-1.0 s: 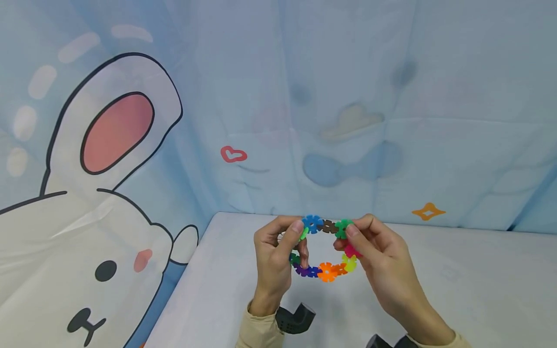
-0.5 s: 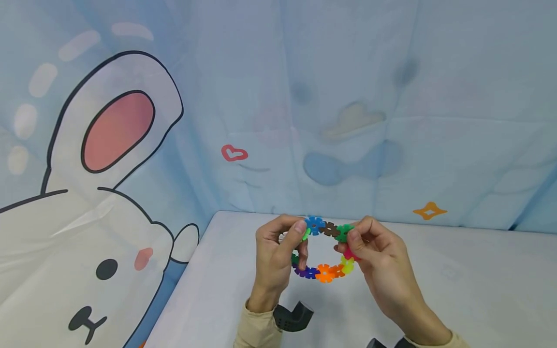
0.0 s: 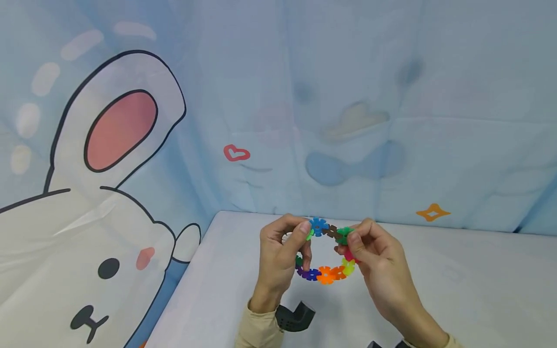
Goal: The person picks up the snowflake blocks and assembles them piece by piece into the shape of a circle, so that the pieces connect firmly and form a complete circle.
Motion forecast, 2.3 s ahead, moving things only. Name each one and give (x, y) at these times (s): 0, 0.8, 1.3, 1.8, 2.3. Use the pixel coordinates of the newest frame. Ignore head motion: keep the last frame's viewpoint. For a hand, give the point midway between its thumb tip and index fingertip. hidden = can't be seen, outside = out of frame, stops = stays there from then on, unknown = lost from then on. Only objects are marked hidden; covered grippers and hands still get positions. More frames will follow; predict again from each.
ring of colorful snowflake blocks: (326, 251) (353, 221) (351, 232) (368, 263) hidden
left hand: (325, 227) (335, 226) (338, 231) (358, 254) unknown
right hand: (360, 234) (397, 208) (394, 229) (414, 269) unknown

